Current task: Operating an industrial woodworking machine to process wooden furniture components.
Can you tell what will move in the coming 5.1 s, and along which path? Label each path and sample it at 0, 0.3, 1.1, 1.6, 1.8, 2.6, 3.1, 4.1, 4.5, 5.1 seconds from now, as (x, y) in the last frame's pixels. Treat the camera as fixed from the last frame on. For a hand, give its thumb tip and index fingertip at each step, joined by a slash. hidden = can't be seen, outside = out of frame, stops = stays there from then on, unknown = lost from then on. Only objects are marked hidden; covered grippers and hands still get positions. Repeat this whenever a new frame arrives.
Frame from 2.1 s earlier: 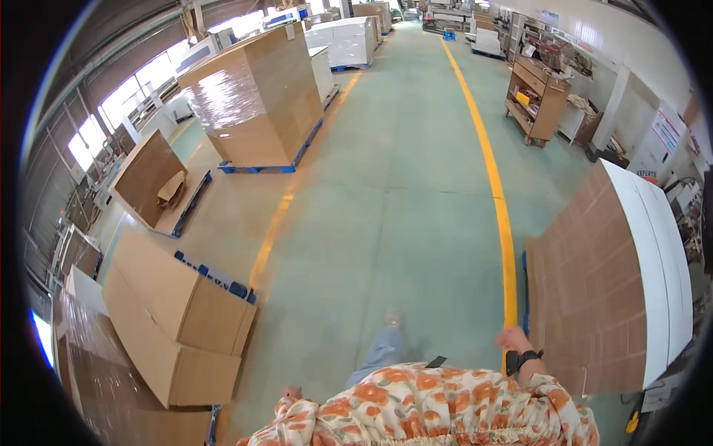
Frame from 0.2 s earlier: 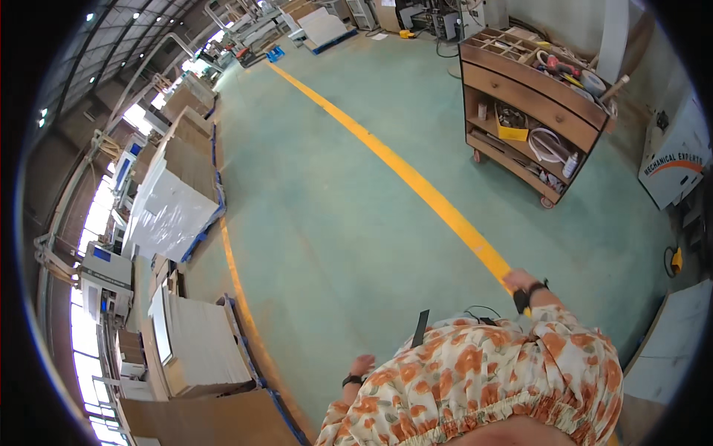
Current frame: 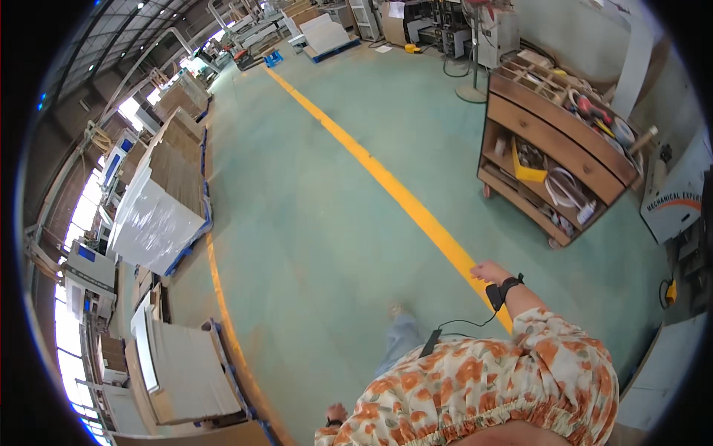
left hand: (352, 400)/(350, 400) (305, 298)/(302, 300) (270, 189)/(268, 190) (272, 108)/(271, 113) (280, 87)/(280, 91) (284, 63)/(284, 66) (285, 55)/(284, 58) (303, 42)/(301, 47) (304, 46)/(307, 48) (295, 48)/(297, 50)
right hand: (473, 270)/(477, 275) (460, 247)/(473, 254) (343, 98)/(345, 101) (353, 97)/(355, 98) (346, 80)/(348, 82) (343, 59)/(347, 61) (328, 34)/(332, 36) (335, 31)/(339, 33) (339, 29)/(343, 32) (335, 26)/(337, 30)

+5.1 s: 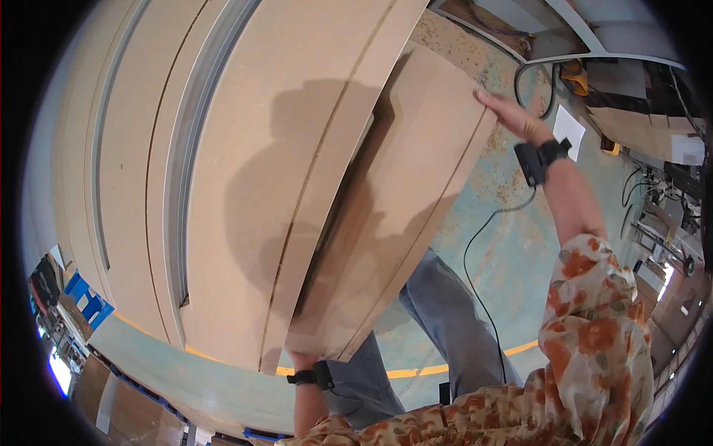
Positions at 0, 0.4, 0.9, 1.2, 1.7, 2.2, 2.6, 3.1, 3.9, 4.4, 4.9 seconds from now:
bundle of notched wooden panels: (396, 206) (403, 241) (383, 359) outside outside outside (75, 373) hidden hidden hidden hidden
left hand: (287, 336)/(299, 324) (283, 341)/(298, 330) (265, 397)/(283, 381) outside/(286, 443) outside outside (113, 410)/(115, 399) (63, 332)/(67, 320) unknown
right hand: (477, 90)/(467, 99) (458, 145)/(446, 151) (530, 233)/(513, 226) (518, 355)/(497, 335) outside unknown

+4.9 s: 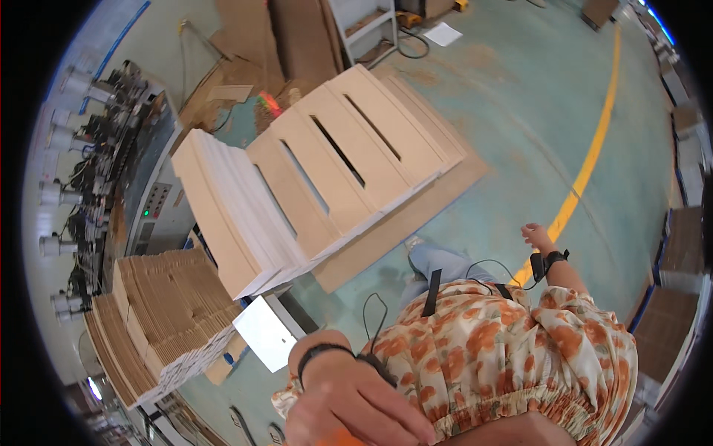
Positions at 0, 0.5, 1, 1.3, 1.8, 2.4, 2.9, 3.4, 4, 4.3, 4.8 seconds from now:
bundle of notched wooden panels: (429, 120) (429, 120) (429, 120) (429, 120) (429, 120) (429, 120) (414, 153) (446, 161) (459, 158) (490, 164) (513, 220)
left hand: outside (391, 350)/(394, 353) (536, 245)/(535, 246) (537, 180)/(535, 182) (430, 200)/(432, 204) (429, 204)/(433, 206) (444, 215)/(447, 216) (454, 248)/(459, 243) (478, 239)/(476, 230) (517, 269)/(509, 256) (556, 330)/(543, 317)
right hand: (520, 231)/(524, 230) (502, 258)/(503, 255) (538, 227)/(540, 226) (527, 185)/(527, 182) (498, 123)/(499, 121) (380, 111)/(379, 103) (376, 111)/(383, 112) (429, 114)/(430, 116) (433, 93)/(434, 98) (441, 94)/(444, 100) (440, 120)/(439, 132)

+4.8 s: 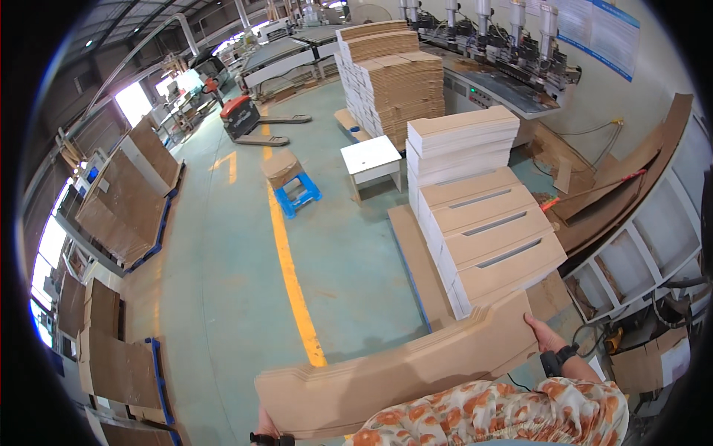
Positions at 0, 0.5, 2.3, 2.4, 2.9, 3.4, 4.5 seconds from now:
bundle of notched wooden panels: (407, 374) (333, 287) (387, 149) (386, 150) (400, 139) (453, 128) (492, 141)
left hand: (262, 386)/(284, 383) (219, 305)/(236, 306) (287, 162)/(299, 172) (288, 161)/(300, 171) (302, 140)/(311, 154) (378, 119)/(391, 130) (353, 101)/(358, 104)
right hand: (524, 314)/(512, 319) (452, 242)/(443, 249) (451, 95)/(453, 111) (452, 96)/(455, 112) (492, 109)/(496, 120) (439, 110)/(465, 117) (439, 157)/(446, 174)

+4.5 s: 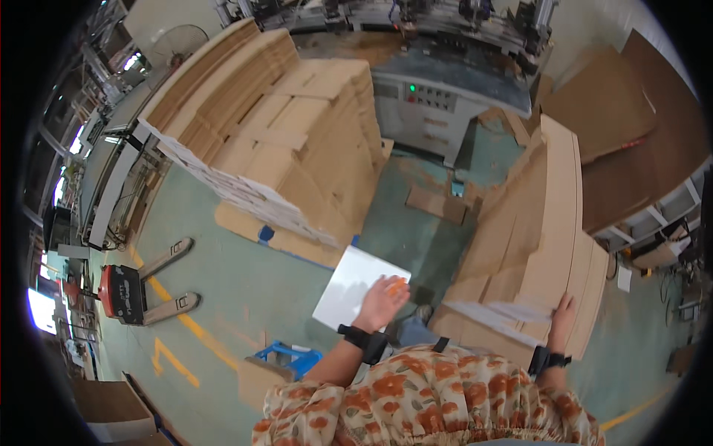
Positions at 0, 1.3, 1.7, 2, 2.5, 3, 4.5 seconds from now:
notched wooden panel: (560, 214) (560, 214) (544, 170) (503, 94) (462, 86) (458, 82) (457, 83)
left hand: (378, 281)/(393, 281) (451, 120)/(456, 127) (423, 105)/(429, 110) (414, 95)/(420, 100) (401, 108)/(407, 110) (416, 102)/(420, 106) (460, 99)/(456, 85)
right hand: (563, 295)/(564, 298) (531, 224)/(563, 218) (538, 185)/(547, 168) (517, 96)/(511, 86) (472, 95)/(470, 85) (461, 87)/(460, 78) (553, 120)/(554, 113)

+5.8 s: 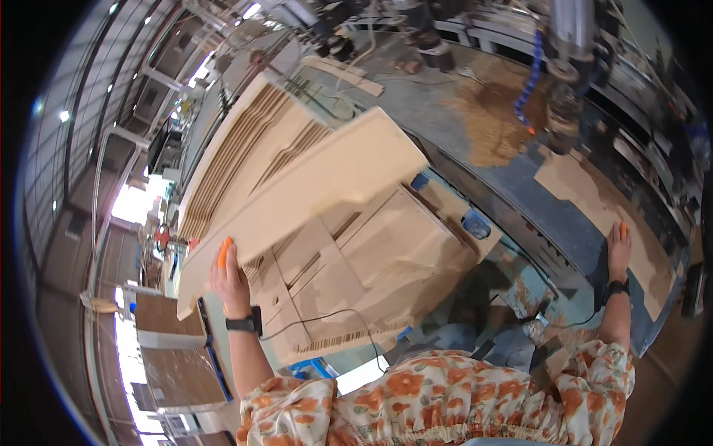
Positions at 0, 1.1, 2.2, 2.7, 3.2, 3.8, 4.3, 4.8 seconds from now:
notched wooden panel: (295, 195) (225, 172) hidden hidden hidden hidden hidden hidden
notched wooden panel: (613, 223) (623, 223) (608, 268) (552, 293) (502, 274) (249, 199) (238, 177) (265, 167)
notched wooden panel: hidden outside outside (609, 425) (620, 246) (620, 221) stops
left hand: (230, 259)/(231, 243) (344, 205)/(332, 176) (573, 279)/(589, 244) (528, 270)/(536, 269) (430, 273)/(448, 263) (215, 257)/(213, 234) (236, 206)/(226, 195) (485, 264)/(496, 228)
right hand: (608, 241)/(614, 223) outside outside outside (618, 274)/(625, 258) (615, 244)/(622, 227) (629, 359)/(650, 349) outside

